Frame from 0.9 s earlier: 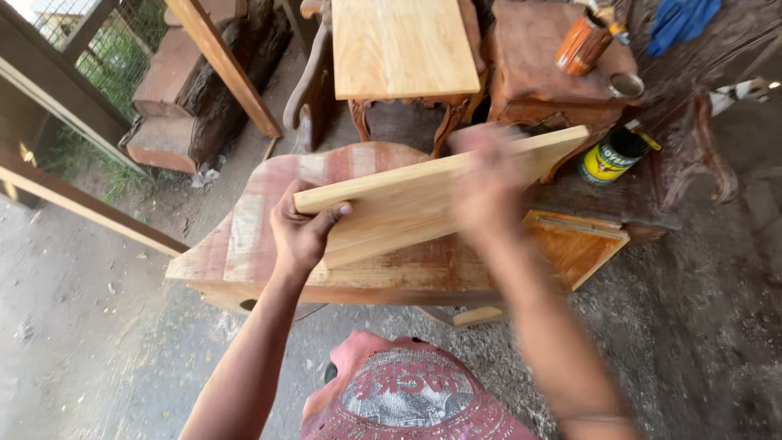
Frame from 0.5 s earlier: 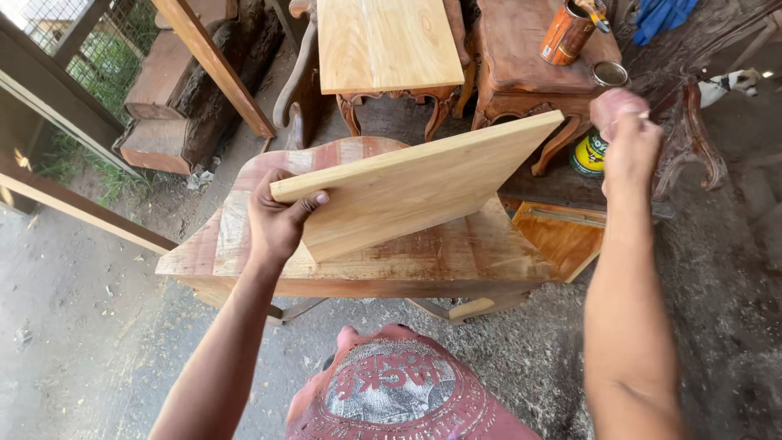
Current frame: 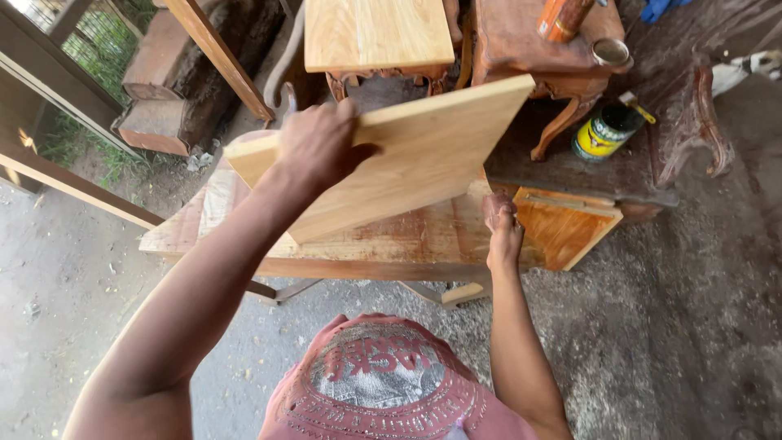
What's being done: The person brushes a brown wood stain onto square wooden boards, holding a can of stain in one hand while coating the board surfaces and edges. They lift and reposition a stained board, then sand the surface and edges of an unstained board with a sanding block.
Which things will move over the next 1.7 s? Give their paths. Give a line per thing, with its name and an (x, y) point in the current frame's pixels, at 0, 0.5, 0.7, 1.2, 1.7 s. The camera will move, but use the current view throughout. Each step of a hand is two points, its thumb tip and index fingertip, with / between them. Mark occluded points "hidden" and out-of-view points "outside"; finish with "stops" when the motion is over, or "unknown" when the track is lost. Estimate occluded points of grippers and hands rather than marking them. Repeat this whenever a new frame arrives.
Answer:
unstained square wooden board: (393, 161) (408, 131) (402, 113) (372, 133) (397, 124)
pinkish sanding block: (497, 209) (552, 195) (592, 148) (325, 42) (326, 46)
left hand: (380, 159)/(340, 132) (411, 100)/(374, 92) (338, 113)/(299, 115) (307, 107)/(285, 64) (344, 103)/(332, 62)
right hand: (505, 197)/(496, 191) (556, 193)/(545, 188) (580, 161)/(576, 146) (341, 82)/(339, 42) (364, 91)/(360, 52)

